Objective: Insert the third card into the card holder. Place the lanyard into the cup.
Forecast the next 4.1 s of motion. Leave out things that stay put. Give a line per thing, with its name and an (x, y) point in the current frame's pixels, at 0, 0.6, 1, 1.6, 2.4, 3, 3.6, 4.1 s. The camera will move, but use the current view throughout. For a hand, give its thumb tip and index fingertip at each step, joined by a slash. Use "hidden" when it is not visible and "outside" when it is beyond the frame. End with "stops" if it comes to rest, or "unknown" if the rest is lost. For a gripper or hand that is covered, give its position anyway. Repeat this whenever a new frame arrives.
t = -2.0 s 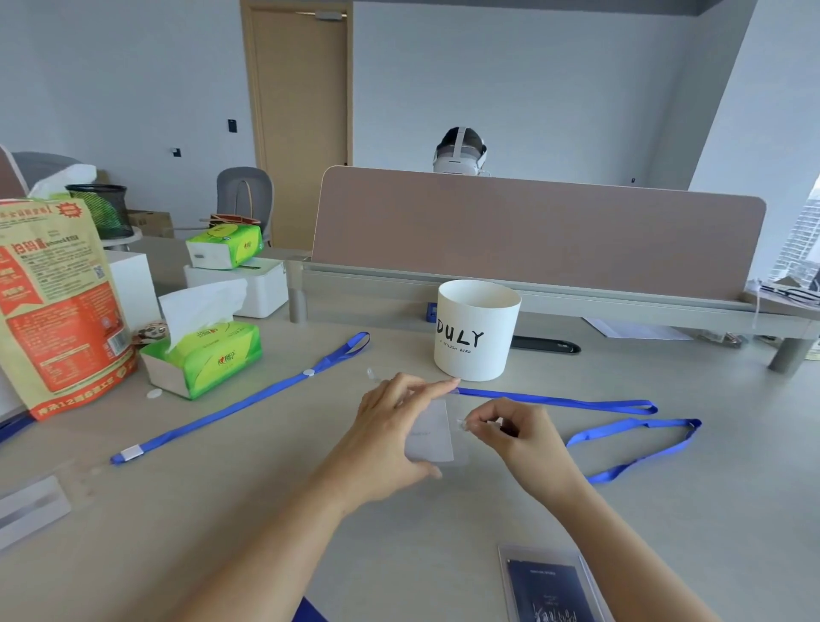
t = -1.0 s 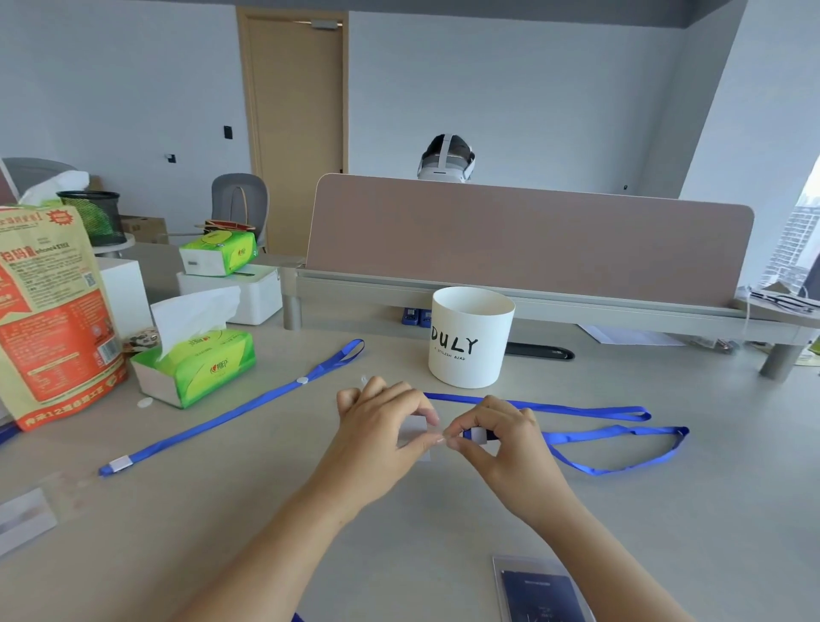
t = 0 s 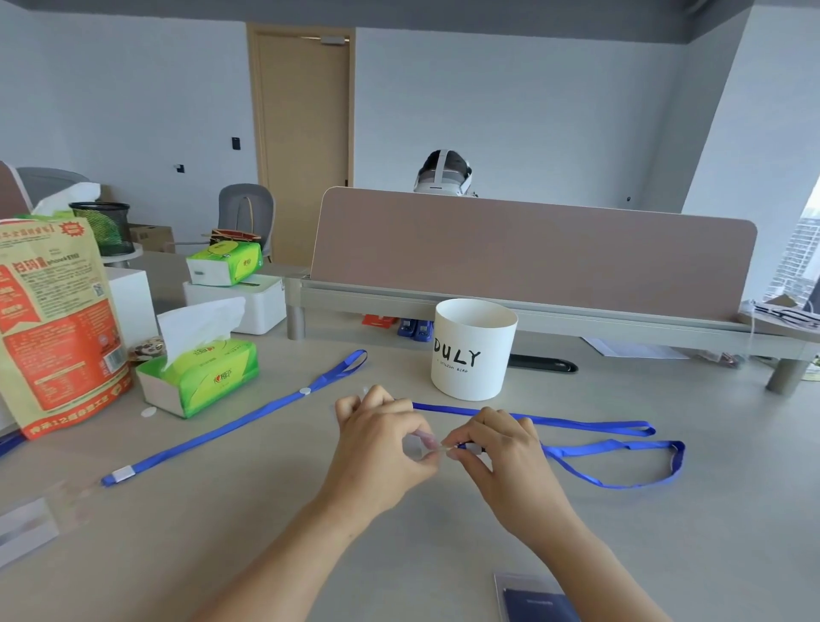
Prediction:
clear holder with white card: (415, 444) (414, 447) (419, 441) (353, 418) outside (3, 564) (21, 559) (21, 559)
blue lanyard with white clasp: (615, 451) (614, 453) (625, 450) (591, 472) (245, 433) (254, 435) (274, 433) (274, 433)
left hand: (442, 450)/(428, 445) (443, 449)/(435, 446) (444, 442)/(448, 441) (361, 369)/(393, 364) outside/(39, 487) (57, 493)/(74, 450) (333, 408)/(339, 389) outside/(511, 560)
right hand: (453, 450)/(445, 451) (458, 450)/(450, 455) (466, 444)/(459, 451) (493, 432)/(481, 454) (351, 372)/(383, 378) (323, 387)/(339, 383) (382, 411)/(387, 407) (535, 536)/(534, 538)

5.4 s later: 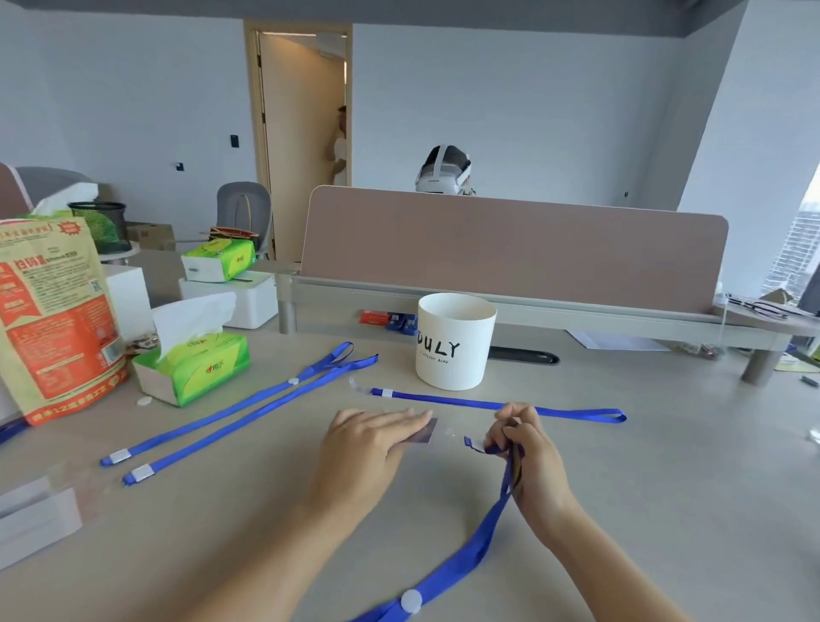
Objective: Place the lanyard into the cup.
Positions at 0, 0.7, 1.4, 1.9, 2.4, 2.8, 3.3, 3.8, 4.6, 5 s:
clear holder with navy card: (415, 431) (402, 454) (402, 435) (402, 434) (404, 427) (413, 421) (416, 420) (393, 423) (381, 475) (367, 479)
wide blue lanyard with round slider: (469, 554) (460, 556) (450, 560) (437, 554) (425, 540) (408, 532) (405, 525) (404, 520) (448, 506) (462, 459)
left hand: (395, 444)/(430, 414) (427, 472)/(435, 420) (422, 442)/(427, 428) (429, 439)/(432, 421) (428, 436)/(426, 438) (428, 438)/(427, 434) (421, 431)/(432, 430) (416, 409)/(410, 415) (397, 454)/(396, 447) (475, 440)/(478, 438)
right hand: (501, 434)/(496, 425) (446, 446)/(442, 458) (435, 447)/(425, 441) (437, 446)/(424, 439) (436, 446)/(427, 453) (437, 443)/(429, 454) (434, 437)/(427, 449) (448, 434)/(439, 451) (496, 352)/(487, 355) (502, 307)/(492, 304)

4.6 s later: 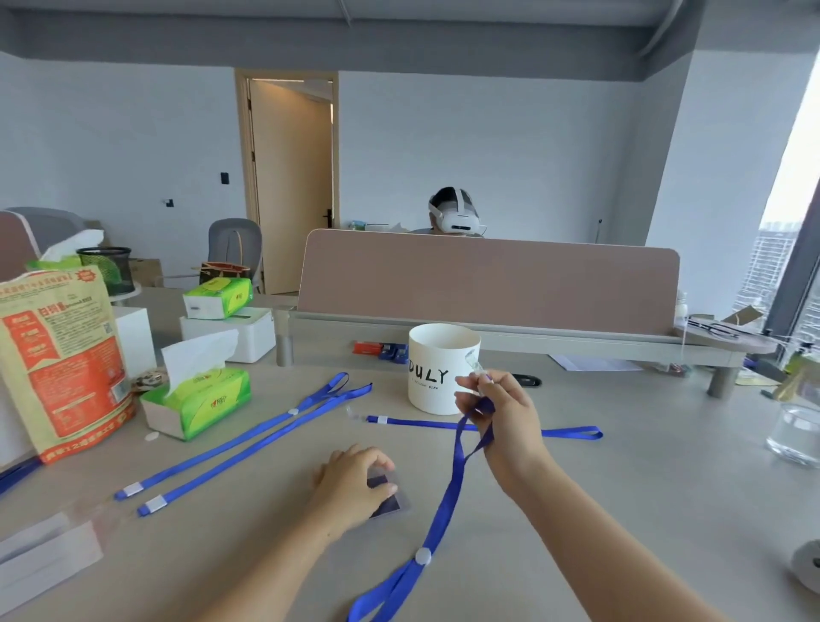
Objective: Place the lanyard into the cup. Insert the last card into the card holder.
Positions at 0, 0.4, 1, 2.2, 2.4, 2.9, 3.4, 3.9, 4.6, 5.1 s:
clear holder with navy card: (381, 495) (368, 499) (368, 499) (368, 499) (368, 499) (368, 499) (353, 503) (324, 435) (354, 448) (360, 448)
wide blue lanyard with round slider: (442, 516) (452, 474) (448, 430) (437, 327) (429, 339) hidden hidden hidden hidden hidden
blue lanyard with white clasp: (477, 427) (477, 427) (477, 427) (477, 427) (477, 427) (477, 427) (477, 427) (477, 427) (505, 457) (505, 458)
left hand: (394, 475)/(393, 470) (464, 457)/(467, 456) (457, 405)/(457, 406) (433, 319)/(419, 324) (430, 319)/(417, 322) (406, 386)/(401, 375) (395, 508)/(366, 461) (354, 450)/(321, 411) (384, 471)/(368, 407) (383, 472)/(383, 403)
right hand: (479, 377)/(471, 381) (482, 339)/(474, 337) (523, 376)/(523, 375) (434, 329)/(444, 324) (452, 316)/(443, 326) (429, 360)/(420, 361) (407, 430)/(394, 431) (386, 412)/(379, 403) (414, 451)/(414, 446) (401, 446)/(407, 444)

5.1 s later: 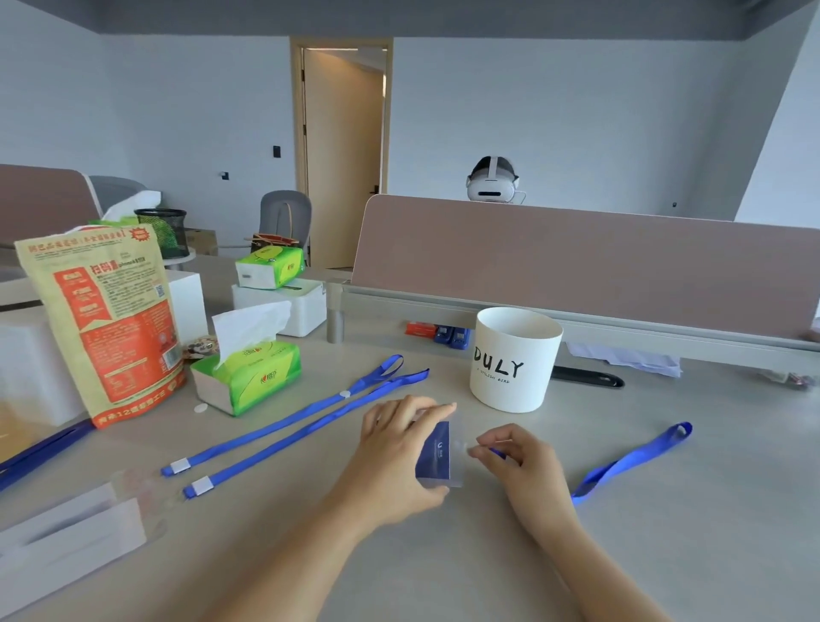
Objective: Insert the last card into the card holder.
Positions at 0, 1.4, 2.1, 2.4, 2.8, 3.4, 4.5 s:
clear holder with navy card: (432, 451) (422, 445) (424, 453) (425, 452) (423, 449) (248, 476) (81, 587)
blue lanyard with white clasp: (600, 476) (586, 472) (580, 470) (579, 468) (585, 466) (472, 458) (339, 441)
left hand: (454, 480)/(456, 398) (458, 453)/(441, 447) (453, 464)/(439, 457) (460, 458)/(447, 451) (453, 452)/(449, 452) (254, 417)/(286, 437) (75, 526)/(75, 521)
right hand: (473, 450)/(480, 448) (464, 455)/(460, 448) (462, 459)/(448, 468) (469, 455)/(458, 463) (462, 455)/(454, 460) (489, 443)/(515, 480) (360, 414)/(385, 408)

